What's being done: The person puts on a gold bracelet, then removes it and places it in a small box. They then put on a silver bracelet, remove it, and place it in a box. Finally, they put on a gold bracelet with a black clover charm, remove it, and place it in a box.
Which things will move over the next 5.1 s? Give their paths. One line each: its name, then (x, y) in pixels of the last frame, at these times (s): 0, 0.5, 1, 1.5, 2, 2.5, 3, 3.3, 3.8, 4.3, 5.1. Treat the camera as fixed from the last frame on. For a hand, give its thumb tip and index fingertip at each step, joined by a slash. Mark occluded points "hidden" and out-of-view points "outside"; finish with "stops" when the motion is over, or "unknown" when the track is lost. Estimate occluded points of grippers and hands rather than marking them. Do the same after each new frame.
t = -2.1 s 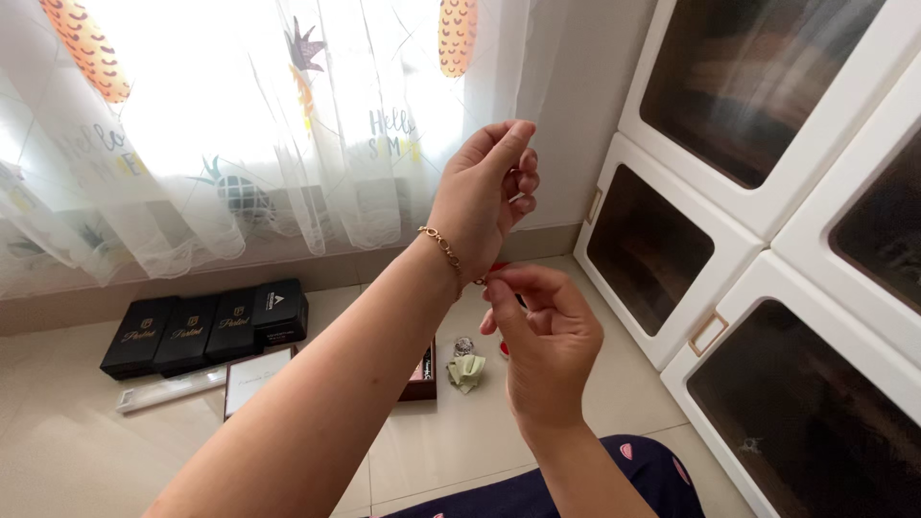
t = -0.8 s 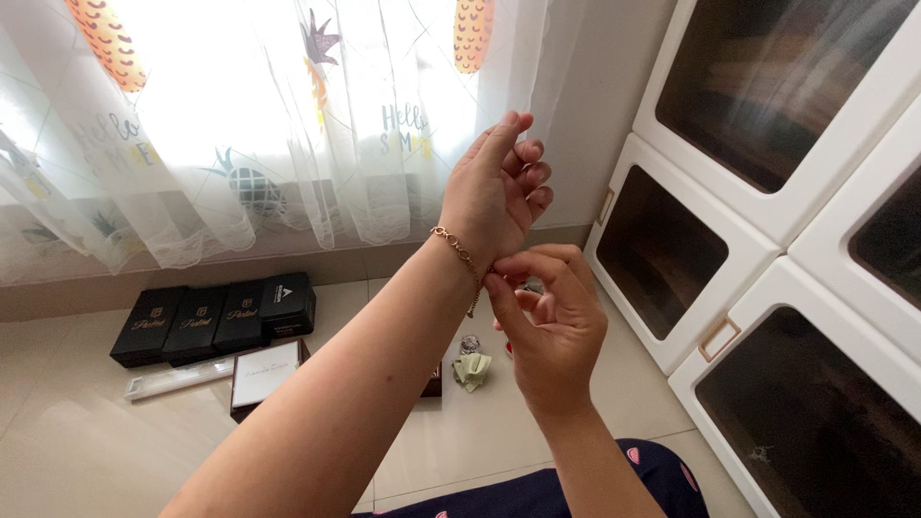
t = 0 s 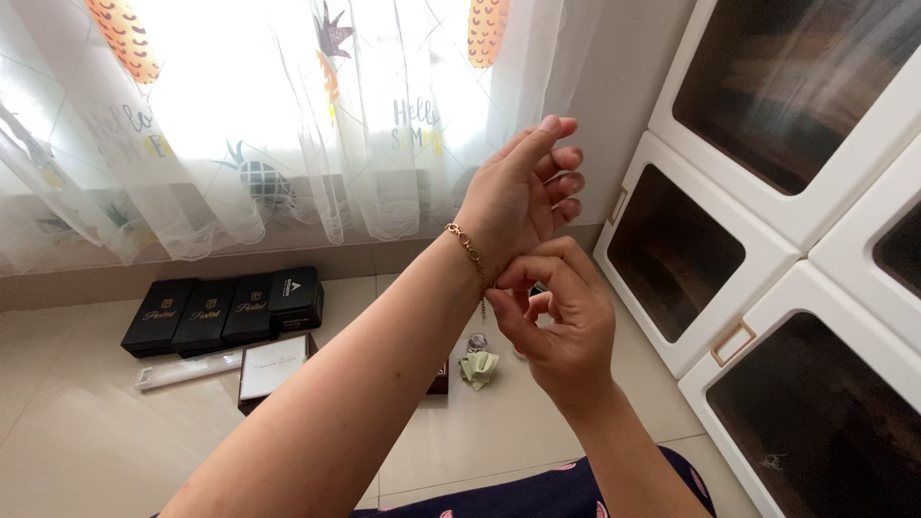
gold chain bracelet: (469, 249) (467, 249) (467, 255) (455, 260) (455, 268) (458, 269) (458, 253) (469, 265) (416, 237) (343, 224) (372, 210)
left hand: (551, 120)/(571, 129) (565, 127)/(587, 133) (557, 131)/(580, 139) (532, 136)/(552, 139) (529, 152)/(546, 153) (526, 154)/(546, 154) (561, 169)/(564, 172) (515, 275)/(525, 259) (553, 207)/(533, 79) (482, 160)/(456, 15) (333, 85)/(413, 66)
right hand: (486, 288)/(496, 282) (488, 294)/(494, 288) (481, 289)/(490, 289) (472, 298)/(480, 295) (472, 309)/(482, 305) (475, 312)/(484, 310) (550, 267)/(548, 249) (566, 259)/(570, 228) (532, 267)/(560, 204) (486, 290)/(507, 223) (480, 311)/(497, 245)

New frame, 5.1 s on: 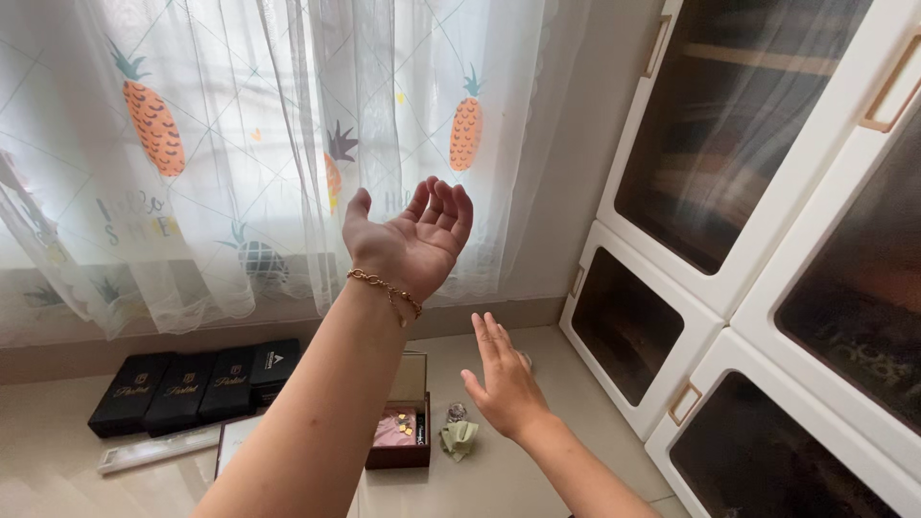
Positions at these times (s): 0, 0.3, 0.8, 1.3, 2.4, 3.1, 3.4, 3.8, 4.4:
gold chain bracelet: (386, 288) (401, 291) (371, 311) (387, 316) (436, 323) (448, 319) (453, 320) stops
left hand: (363, 197)/(423, 186) (503, 191)/(521, 201) (476, 257)/(472, 171) (465, 229)/(413, 167) (423, 245)/(467, 245) (434, 244)/(477, 245) (439, 243)/(481, 245) (444, 243)/(486, 245) (436, 233)/(474, 234)
right hand: (466, 374)/(480, 316) (464, 375)/(478, 318) (466, 379)/(479, 321) (454, 377)/(470, 319) (457, 348)/(466, 338) (474, 344)/(474, 332) (478, 346)/(480, 333) stops

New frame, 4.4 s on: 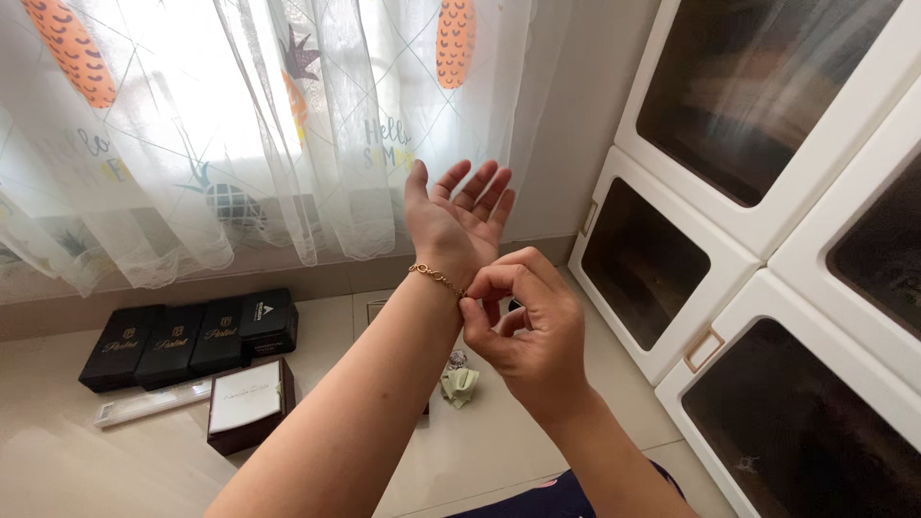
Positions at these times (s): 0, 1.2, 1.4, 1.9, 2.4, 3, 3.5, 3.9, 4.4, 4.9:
gold chain bracelet: (437, 278) (536, 275) (534, 292) (541, 330) (549, 316) (565, 274) (566, 271) (569, 270) hidden hidden
small clear box with red lining: hidden (505, 360) (505, 360) (505, 360) (540, 320) (567, 276) (568, 273) (574, 266) (552, 260) (496, 285)
left hand: (416, 164)/(466, 164) (534, 278)/(532, 277) (541, 287)/(541, 282) (499, 363)/(494, 329) (528, 311)/(532, 307) (557, 257)/(566, 254) (559, 253)/(566, 250) (558, 249)/(559, 239) (533, 252)/(536, 256) (434, 289)/(452, 295)
right hand: (463, 302)/(472, 295) (553, 281)/(547, 275) (533, 304)/(518, 302) (546, 322)/(539, 320) (560, 316)/(549, 309) (574, 270)/(570, 264) (576, 262)/(574, 258) (581, 302)/(559, 222) (553, 282)/(549, 251) (501, 303)/(503, 288)

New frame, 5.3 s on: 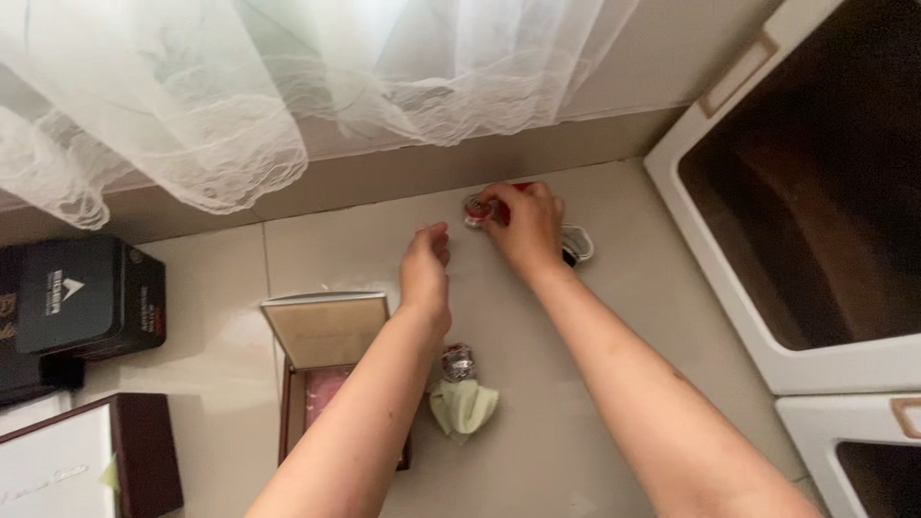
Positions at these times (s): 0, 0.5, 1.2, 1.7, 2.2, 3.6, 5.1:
small clear box with red lining: (478, 210) (489, 228) (489, 228) (489, 228) (489, 228) (489, 228) hidden
small clear box with red lining: (458, 361) (475, 368) (575, 338) (602, 328) (607, 342) (484, 320) outside
left hand: (425, 229)/(445, 225) (455, 281)/(450, 272) (540, 331)/(534, 295) (535, 309)/(557, 277) (530, 325)/(520, 276) (497, 346)/(465, 295) outside
right hand: (489, 223)/(486, 201) (489, 378)/(466, 333) (574, 350)/(567, 297) (594, 358)/(587, 278) (604, 374)/(594, 297) (638, 284)/(619, 301) unknown

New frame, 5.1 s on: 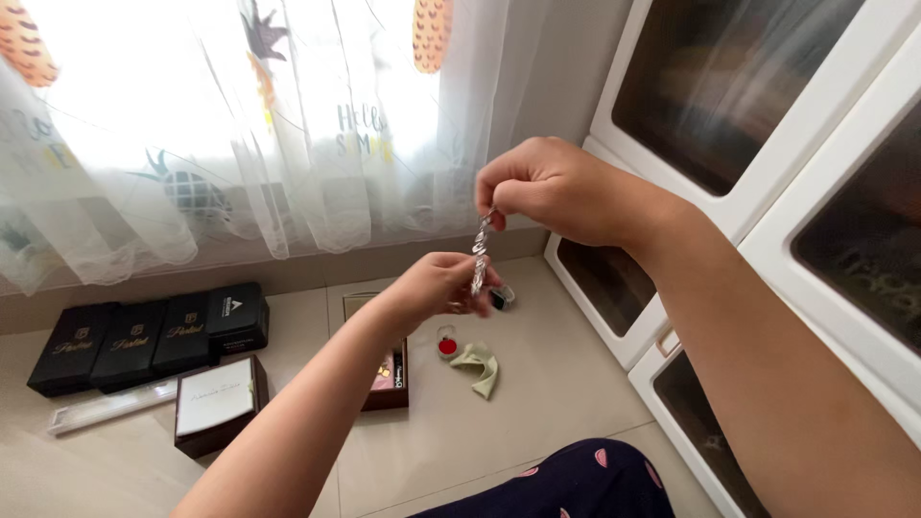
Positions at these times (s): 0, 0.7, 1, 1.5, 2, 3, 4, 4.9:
silver link bracelet: (481, 255) (481, 350) (484, 331) (447, 262) (448, 267) (463, 273) (454, 265) (445, 267)
left hand: (482, 255)/(492, 284) (599, 409)/(557, 388) (661, 390)/(633, 377) (577, 192)/(564, 222) (535, 173)/(532, 204) (532, 180)/(527, 209) (493, 176)/(496, 204) (482, 185)/(486, 210)
right hand: (506, 202)/(503, 229) (458, 242)/(447, 266) (472, 255)/(446, 264) (490, 270)/(483, 258) (509, 293)/(502, 268) (487, 305)/(483, 289) (486, 294)/(488, 288) (468, 293)/(474, 287)

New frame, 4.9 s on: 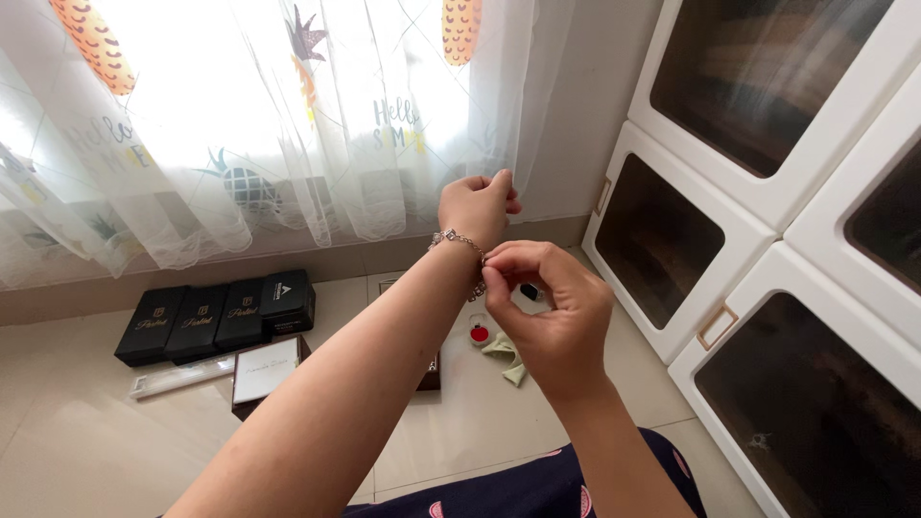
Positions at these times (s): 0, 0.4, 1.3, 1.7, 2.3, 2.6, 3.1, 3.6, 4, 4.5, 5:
silver link bracelet: (466, 245) (468, 245) (476, 252) (463, 261) (458, 253) (457, 254) (456, 256) (454, 243) (439, 251) (462, 247) (451, 255)
left hand: (509, 172)/(513, 197) (506, 171)/(512, 195) (549, 150)/(546, 180) (530, 178)/(534, 204) (514, 183)/(522, 206) (502, 184)/(510, 207) (499, 184)/(504, 208) (529, 223)/(518, 216) (521, 259)/(513, 220) (566, 246)/(575, 157) (562, 244)/(575, 137)
right hand: (487, 270)/(493, 263) (509, 262)/(503, 260) (528, 255)/(514, 267) (500, 277)/(503, 273) (490, 276)/(498, 272) (479, 276)/(494, 274) (490, 286)/(483, 272) (527, 261)/(518, 257) (515, 305)/(509, 300) (523, 362)/(519, 352) (522, 367)/(518, 354)

